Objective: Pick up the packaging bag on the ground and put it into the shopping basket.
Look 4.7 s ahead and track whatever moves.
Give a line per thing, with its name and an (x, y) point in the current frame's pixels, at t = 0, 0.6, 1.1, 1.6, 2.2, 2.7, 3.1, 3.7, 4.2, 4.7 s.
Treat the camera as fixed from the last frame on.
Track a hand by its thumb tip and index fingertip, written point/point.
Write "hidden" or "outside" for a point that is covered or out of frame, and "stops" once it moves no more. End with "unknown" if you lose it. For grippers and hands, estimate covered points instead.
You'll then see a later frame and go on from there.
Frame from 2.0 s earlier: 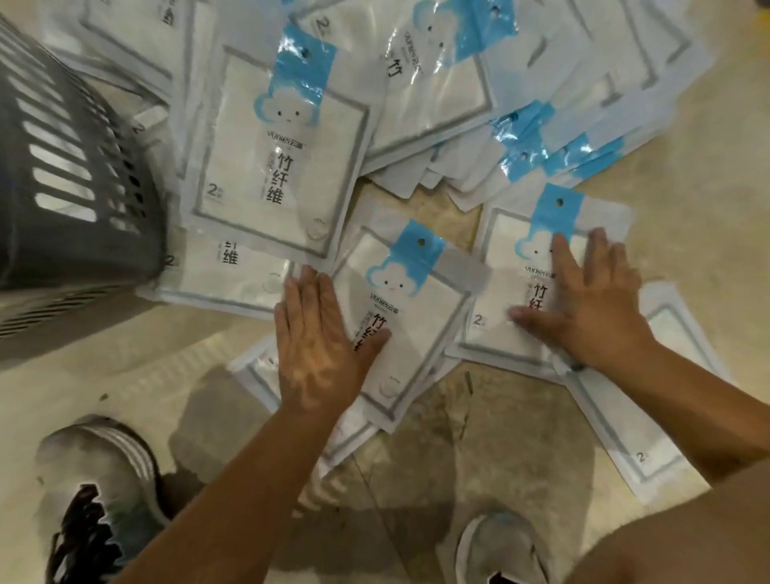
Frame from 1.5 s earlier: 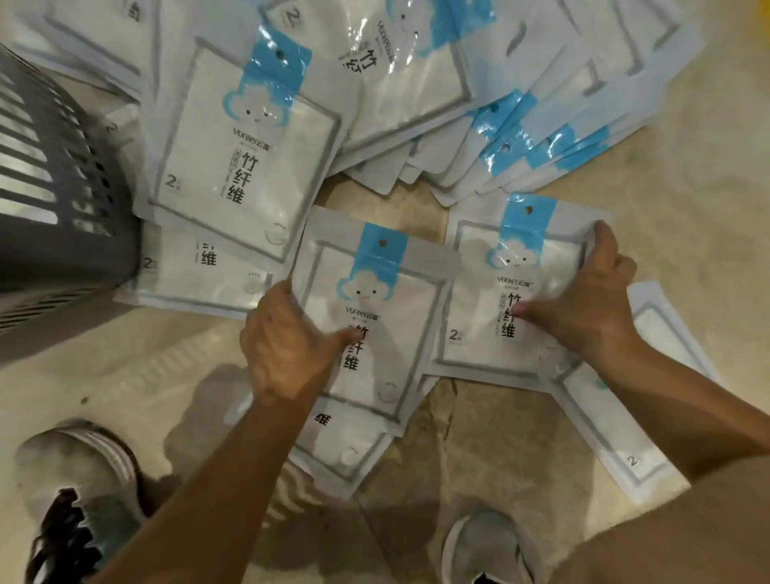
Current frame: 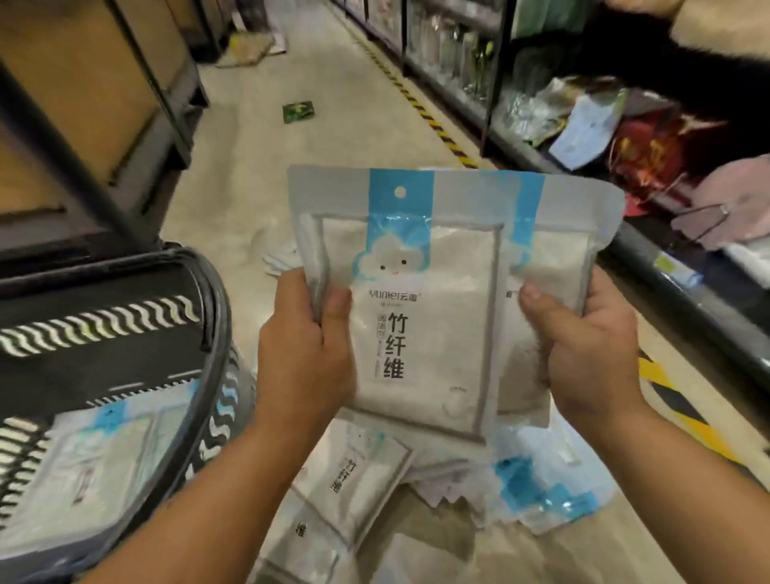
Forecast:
white and blue packaging bag: (397, 307) (63, 268) (34, 391) (123, 448) (116, 473) (106, 479) (101, 484) (102, 477) stops
white and blue packaging bag: (529, 295) (67, 217) (80, 365) (190, 428) (181, 445) (192, 450) (192, 443) (186, 451) (186, 451) hidden
left hand: (338, 288)/(326, 296) outside outside (62, 430)/(52, 422) (54, 454)/(58, 424) (96, 506)/(132, 422) (101, 510)/(126, 426) (76, 460)/(101, 420) (16, 333)/(15, 292) (288, 272)/(276, 217)
right hand: (526, 288)/(534, 256) (108, 188)/(110, 159) (80, 347)/(108, 332) (202, 407)/(223, 399) (181, 425)/(190, 381) (186, 484)/(180, 407) (196, 463)/(177, 399) (172, 432)/(185, 403) (111, 282)/(107, 257) (403, 245)/(402, 194)

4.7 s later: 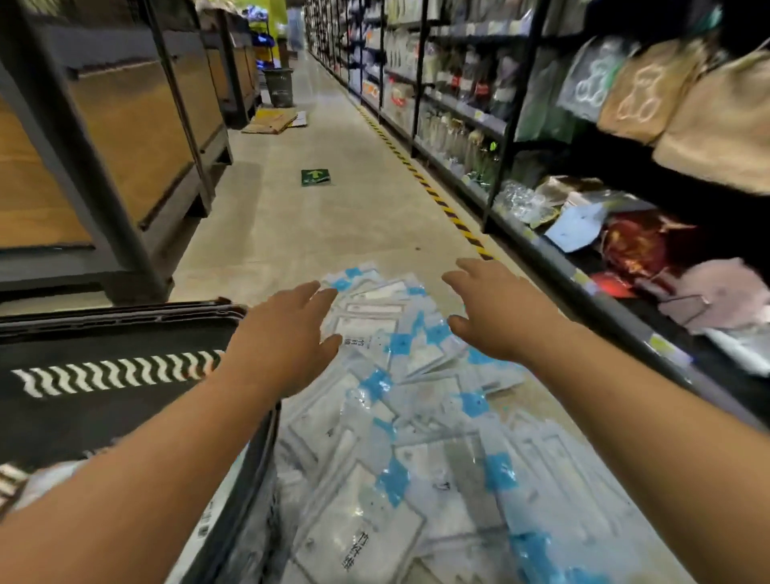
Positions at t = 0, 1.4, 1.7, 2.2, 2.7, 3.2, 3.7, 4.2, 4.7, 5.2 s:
white and blue packaging bag: hidden outside outside outside outside outside (487, 416) (249, 175) outside outside
white and blue packaging bag: hidden outside outside outside outside outside (574, 423) (427, 224) (84, 351) (162, 474)
left hand: (347, 333)/(338, 282) outside outside outside outside outside (425, 387)/(424, 397) (228, 193)/(234, 209) outside (10, 447)/(0, 460)
right hand: (452, 316)/(450, 271) outside outside outside outside outside (627, 400)/(623, 397) (489, 187)/(486, 204) (150, 295)/(162, 312) (194, 426)/(213, 415)

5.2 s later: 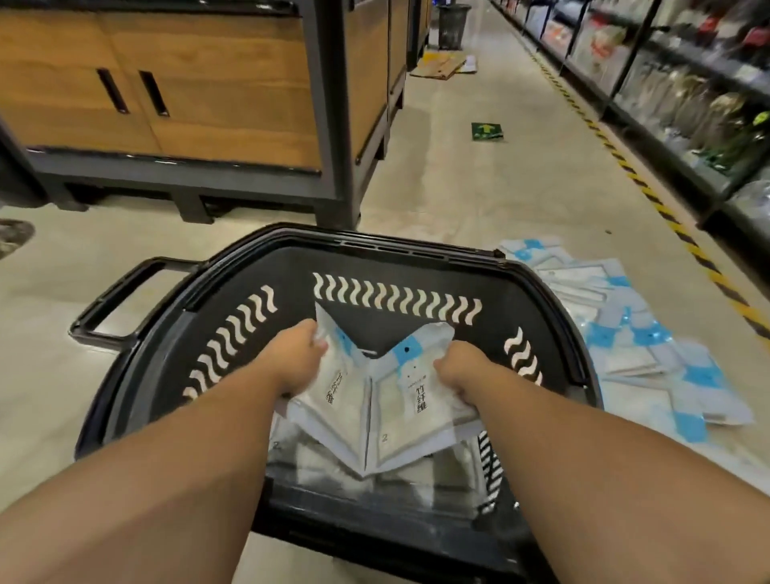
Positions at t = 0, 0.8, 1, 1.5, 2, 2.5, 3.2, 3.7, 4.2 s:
white and blue packaging bag: (327, 391) (326, 419) (323, 420) (328, 429) stops
white and blue packaging bag: (419, 397) (422, 435) (420, 437) (426, 444) stops
white and blue packaging bag: (588, 536) (588, 536) (588, 536) (588, 536) (588, 536) (588, 536) (588, 536) (581, 550) (600, 538)
white and blue packaging bag: (657, 499) (657, 499) (657, 499) (657, 499) (657, 499) (657, 499) (657, 499) outside outside
left hand: (322, 337)/(313, 345) (351, 450)/(358, 381) (340, 448)/(346, 377) (334, 398)/(336, 365) (428, 297)/(424, 265) (685, 345)/(681, 286) (573, 534)/(556, 472) (550, 531)/(523, 470) (557, 508)/(538, 491)
right hand: (442, 365)/(448, 359) (391, 463)/(406, 392) (398, 462)/(411, 394) (409, 398)/(426, 394) (505, 288)/(502, 257) outside (707, 582)/(691, 516) outside outside

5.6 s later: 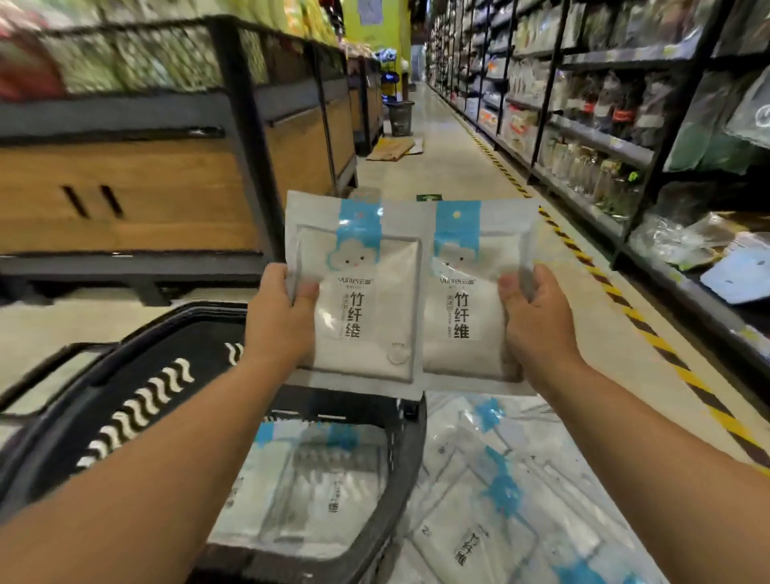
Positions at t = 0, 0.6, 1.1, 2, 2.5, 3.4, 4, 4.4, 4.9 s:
white and blue packaging bag: (355, 295) (238, 427) (264, 468) (231, 482) stops
white and blue packaging bag: (475, 295) (299, 402) (321, 464) (314, 480) (321, 484) stops
white and blue packaging bag: hidden hidden hidden hidden hidden hidden (561, 548) (561, 548) outside
left hand: (318, 274)/(308, 280) (196, 417)/(173, 417) (237, 447)/(223, 437) (256, 505)/(272, 436) (245, 480)/(259, 437) (423, 337)/(409, 306) (543, 488)/(528, 441) (475, 579)/(470, 519) (466, 581)/(452, 527)
right hand: (512, 271)/(512, 282) (321, 378)/(331, 377) (342, 462)/(354, 453) (295, 507)/(325, 440) (310, 495)/(328, 449) (538, 347)/(546, 304) (741, 554)/(747, 507) outside/(618, 556) outside

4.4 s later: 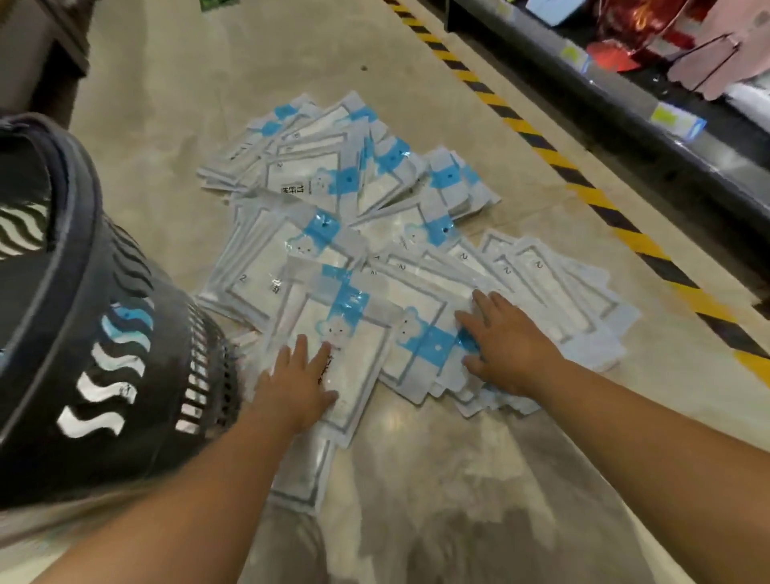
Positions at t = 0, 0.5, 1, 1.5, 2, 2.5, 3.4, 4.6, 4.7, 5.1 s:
white and blue packaging bag: (331, 355) (329, 358) (328, 366) (333, 384) (338, 346) (321, 169) outside (11, 419) (18, 421) (7, 427)
white and blue packaging bag: (407, 328) (418, 354) (455, 380) (458, 429) (486, 326) (501, 166) outside (118, 384) (124, 385) (126, 383)
left hand: (335, 388)/(322, 340) (327, 393)/(306, 355) (324, 398)/(281, 347) (304, 398)/(279, 383) (297, 342)/(291, 353) (273, 145)/(266, 163) outside outside outside (25, 447)/(26, 364)
right hand: (461, 359)/(457, 308) (433, 387)/(443, 376) (466, 387)/(436, 361) (464, 427)/(508, 394) (522, 286)/(514, 288) (549, 94)/(557, 92) outside (128, 338)/(158, 330) (137, 341)/(173, 310) (84, 414)/(108, 335)

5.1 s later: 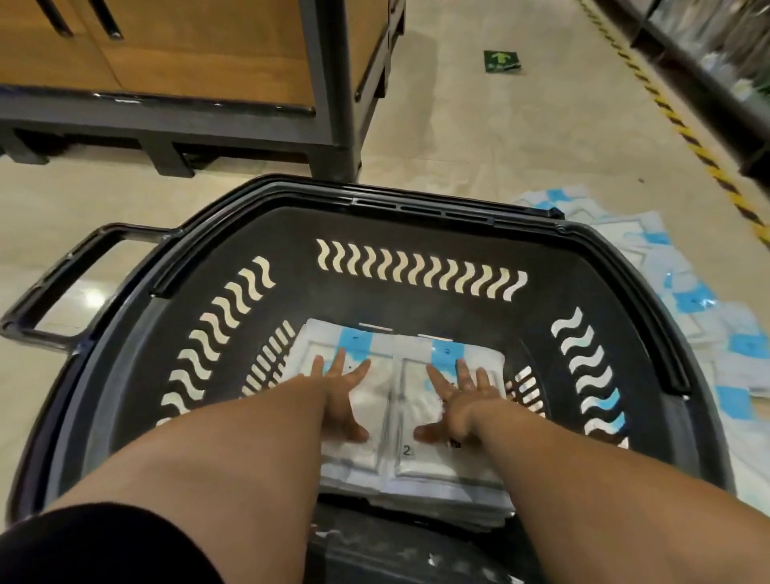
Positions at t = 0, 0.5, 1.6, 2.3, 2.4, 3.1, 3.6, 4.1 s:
white and blue packaging bag: (661, 493) (661, 493) (661, 493) (661, 493) (643, 482) (636, 574) outside (660, 577)
white and blue packaging bag: (732, 501) (732, 501) (732, 501) (732, 501) (731, 507) outside outside outside
left hand: (365, 436)/(367, 357) (350, 417)/(353, 354) (740, 382)/(759, 290) (643, 516)/(627, 447) (610, 531)/(598, 465) (590, 559)/(558, 493) (628, 581)/(572, 547) (599, 542)/(580, 547)
right hand: (414, 432)/(429, 363) (423, 433)/(437, 365) outside outside (749, 566)/(751, 501) outside outside outside

